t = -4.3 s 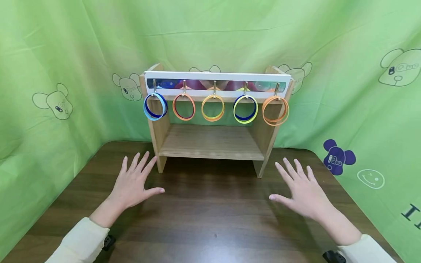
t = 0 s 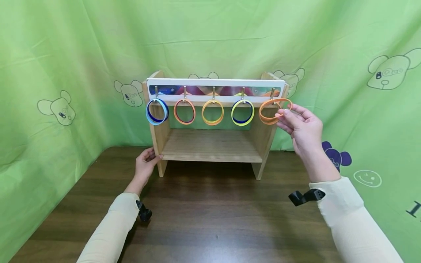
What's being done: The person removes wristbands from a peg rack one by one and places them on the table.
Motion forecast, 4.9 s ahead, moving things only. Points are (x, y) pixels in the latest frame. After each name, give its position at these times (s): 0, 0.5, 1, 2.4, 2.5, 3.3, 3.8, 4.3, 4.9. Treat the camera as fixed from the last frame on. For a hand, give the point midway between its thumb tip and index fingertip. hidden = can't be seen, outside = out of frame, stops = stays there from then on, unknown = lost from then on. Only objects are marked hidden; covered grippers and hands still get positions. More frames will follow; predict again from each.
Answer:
orange wristband: (276, 109) (274, 106) (249, 121) (188, 186) (185, 188) (178, 194) (177, 196) stops
right hand: (296, 107) (290, 107) (269, 123) (205, 183) (203, 185) (196, 190) (194, 192) stops

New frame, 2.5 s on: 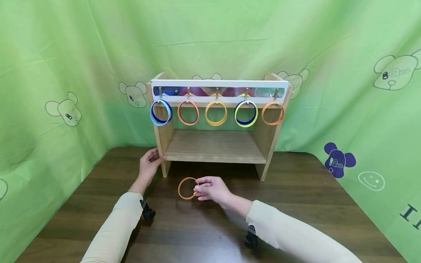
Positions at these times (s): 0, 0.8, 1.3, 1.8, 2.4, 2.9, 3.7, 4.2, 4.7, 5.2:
orange wristband: (189, 188) (182, 194) (180, 197) stops
right hand: (206, 185) (199, 191) (197, 193) (196, 195) (197, 195) (197, 195) (209, 183) (231, 165) (255, 148) (282, 130)

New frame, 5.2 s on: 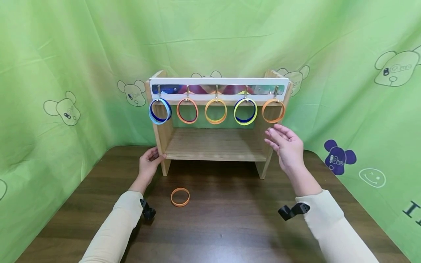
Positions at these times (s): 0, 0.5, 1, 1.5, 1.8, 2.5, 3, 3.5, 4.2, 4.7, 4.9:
orange wristband: (273, 111) (273, 111) (273, 111) (274, 110) (278, 107) (278, 110) (261, 128) (240, 148) (216, 175) (207, 186) (205, 190)
right hand: (282, 128) (284, 121) (286, 119) (289, 118) (292, 117) (294, 118) (281, 134) (261, 151) (236, 174) (228, 184) (225, 187)

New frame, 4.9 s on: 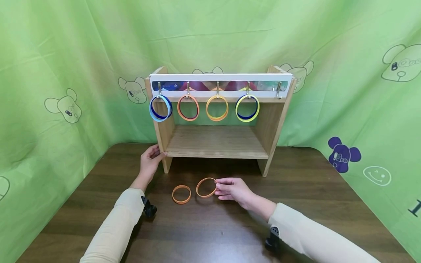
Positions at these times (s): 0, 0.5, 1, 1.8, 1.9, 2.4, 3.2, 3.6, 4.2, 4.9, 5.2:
orange wristband: (207, 188) (201, 194) stops
right hand: (227, 185) (220, 190) (220, 191) (221, 192) (221, 192) (223, 187) (238, 161) (248, 147) (265, 126) (266, 117) (265, 116)

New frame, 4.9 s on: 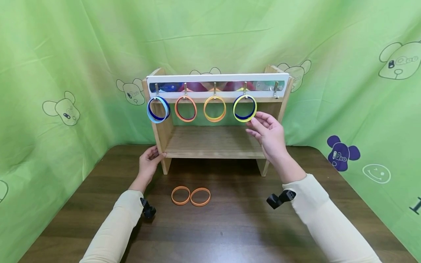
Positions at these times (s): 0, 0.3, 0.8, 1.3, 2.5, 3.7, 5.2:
yellow wristband: (245, 109) (245, 108) (244, 108) (246, 106) (244, 117) (233, 160) (223, 194)
right hand: (263, 117) (263, 116) (262, 116) (265, 113) (265, 124) (254, 162) (243, 193)

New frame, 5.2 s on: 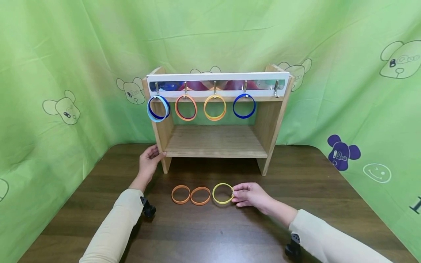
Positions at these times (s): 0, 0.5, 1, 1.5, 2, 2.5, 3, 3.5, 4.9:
right hand: (244, 192) (242, 195) (241, 196) (242, 196) (243, 195) (247, 178) (253, 155) (261, 127) (262, 113)

